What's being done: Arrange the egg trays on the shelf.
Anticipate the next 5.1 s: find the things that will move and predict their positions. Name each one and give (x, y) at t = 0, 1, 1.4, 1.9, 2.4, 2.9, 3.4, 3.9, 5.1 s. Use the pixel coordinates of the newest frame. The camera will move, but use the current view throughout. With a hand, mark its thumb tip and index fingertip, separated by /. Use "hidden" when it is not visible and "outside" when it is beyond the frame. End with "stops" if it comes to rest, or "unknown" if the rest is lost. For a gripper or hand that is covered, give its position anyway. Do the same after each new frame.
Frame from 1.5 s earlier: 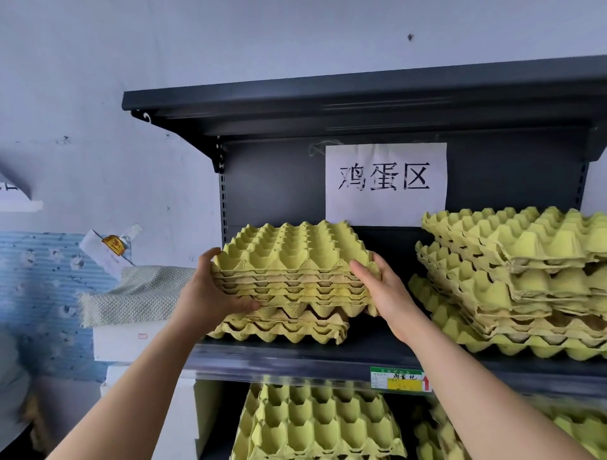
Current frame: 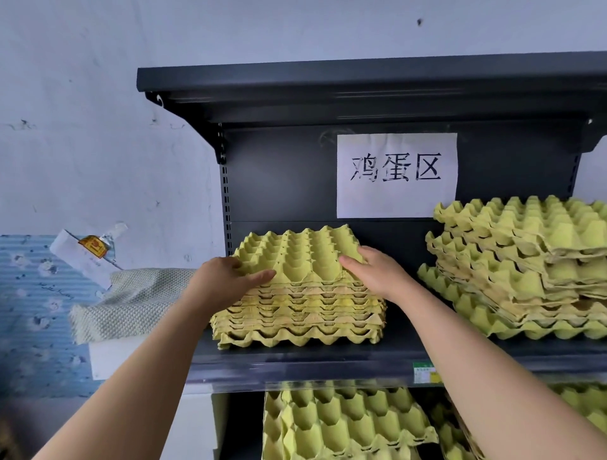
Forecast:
stack of yellow egg trays: (297, 280) (291, 289) (295, 283) (299, 280) (283, 282) stops
stack of yellow egg trays: (531, 254) (531, 254) (531, 254) (531, 254) (531, 254) (513, 255) (515, 255) (508, 261) (487, 259)
left hand: (278, 268)/(243, 273) (268, 253)/(253, 259) (278, 271)/(255, 262) (283, 292)/(265, 263) (455, 252)/(430, 232) (590, 257)/(537, 220) (595, 268)/(547, 246) (596, 281)/(534, 243) (560, 302)/(511, 249)
right hand: (338, 252)/(355, 242) (323, 245)/(335, 242) (317, 272)/(321, 256) (334, 292)/(340, 257) (525, 250)/(513, 227) outside outside outside outside

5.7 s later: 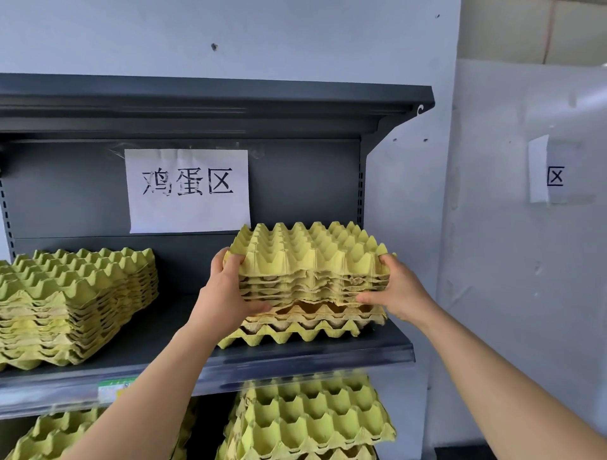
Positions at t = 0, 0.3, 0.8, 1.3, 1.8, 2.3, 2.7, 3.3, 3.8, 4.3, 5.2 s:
stack of yellow egg trays: (308, 267) (304, 265) (292, 246) (286, 268) (282, 271) (284, 270) (296, 258) (311, 259) (308, 279) (300, 282) (299, 280)
left hand: (273, 305)/(245, 257) (269, 302)/(239, 248) (258, 283)/(209, 248) (284, 292)/(231, 261) (341, 282)/(252, 276) (390, 279)/(284, 257) (364, 271)/(277, 239) (267, 267)/(248, 246) (249, 294)/(230, 260) (262, 293)/(234, 261) (259, 279)/(231, 262)
right hand: (356, 297)/(374, 255) (352, 294)/(373, 253) (338, 273)/(369, 230) (310, 307)/(349, 267) (344, 315)/(349, 271) (361, 307)/(354, 249) (357, 292)/(353, 251) (299, 292)/(292, 250) (279, 307)/(271, 269) (332, 302)/(355, 258) (345, 287)/(369, 262)

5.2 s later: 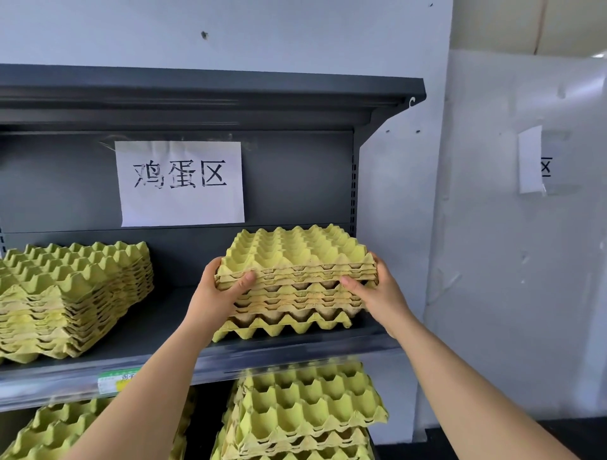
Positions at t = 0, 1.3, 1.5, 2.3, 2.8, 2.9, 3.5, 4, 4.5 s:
stack of yellow egg trays: (294, 271) (279, 279) (280, 284) (278, 285) (287, 281) (288, 280) (291, 278) (309, 263) (309, 263)
left hand: (255, 271)/(227, 255) (231, 248)/(212, 242) (243, 246)/(219, 243) (241, 253)/(228, 251) (237, 275)/(210, 252) (236, 275)/(212, 253) (246, 272)/(216, 261) (123, 386)/(120, 361) outside
right hand: (339, 278)/(362, 253) (306, 240)/(319, 228) (303, 234)/(313, 222) (299, 240)/(308, 235) (297, 264)/(312, 249) (296, 263)/(312, 249) (318, 266)/(321, 255) (183, 372)/(184, 363) (110, 457)/(147, 413)

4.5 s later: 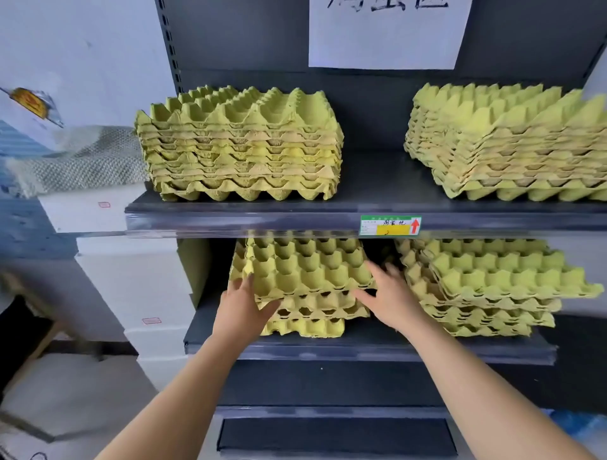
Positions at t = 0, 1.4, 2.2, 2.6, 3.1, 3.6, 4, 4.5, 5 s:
stack of yellow egg trays: (302, 277) (289, 273) (288, 278) (294, 276) (292, 281) (288, 277) (285, 275) (288, 272) (302, 276)
left hand: (279, 299)/(251, 273) (262, 282)/(231, 265) (299, 282)/(291, 296) (259, 286)/(259, 279) (242, 278)/(247, 287) (246, 286)/(237, 275) (241, 286)/(231, 275) (241, 275)/(230, 267) (261, 295)/(255, 288)
right hand: (353, 287)/(365, 260) (333, 275)/(347, 258) (329, 289)/(350, 257) (345, 271)/(368, 249) (343, 281)/(371, 262) (332, 276)/(362, 261) (325, 281)/(354, 264) (332, 273)/(357, 255) (348, 280)/(370, 263)

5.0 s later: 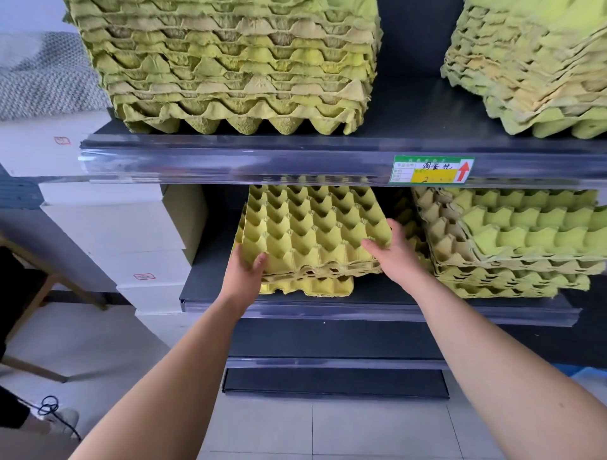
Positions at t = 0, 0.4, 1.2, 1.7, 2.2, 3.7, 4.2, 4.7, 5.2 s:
left hand: (263, 252)/(256, 245) (259, 247)/(240, 235) (256, 228)/(224, 239) (317, 259)/(285, 262) (303, 249)/(283, 260) (266, 240)/(251, 244) (250, 242)/(232, 242) (246, 255)/(233, 253) (251, 253)/(242, 260)
right hand: (364, 237)/(389, 217) (371, 229)/(391, 214) (361, 246)/(369, 233) (335, 269)/(352, 251) (352, 251)/(366, 241) (371, 243)/(384, 242) (368, 248)/(377, 244) (359, 255)/(372, 247) (355, 255)/(369, 249)

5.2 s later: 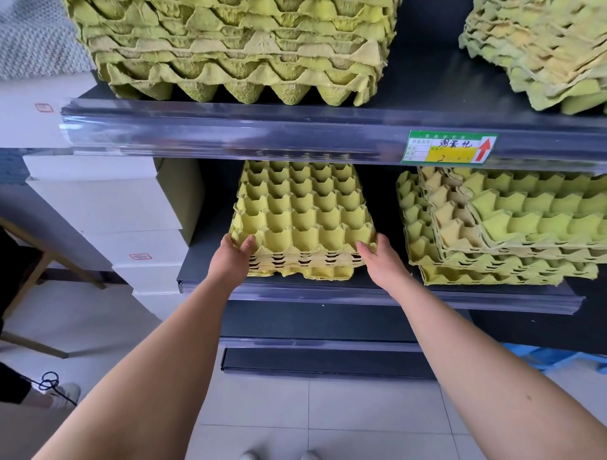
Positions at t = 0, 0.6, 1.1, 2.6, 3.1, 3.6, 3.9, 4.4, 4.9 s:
stack of yellow egg trays: (302, 214) (300, 215) (290, 204) (309, 222) (303, 226) (295, 211) (291, 217) stops
left hand: (251, 235)/(241, 241) (252, 239)/(234, 245) (235, 221)/(213, 221) (269, 242)/(263, 228) (244, 221)/(254, 224) (229, 216)/(240, 220) (229, 224)/(239, 230) (247, 236)/(224, 224) (256, 253)/(236, 240)
right hand: (359, 239)/(373, 233) (351, 241)/(366, 234) (349, 229)/(352, 223) (378, 219)/(420, 214) (369, 243)/(380, 247) (352, 219)/(359, 226) (340, 227)/(365, 228) (328, 240)/(365, 219) (330, 254)/(355, 237)

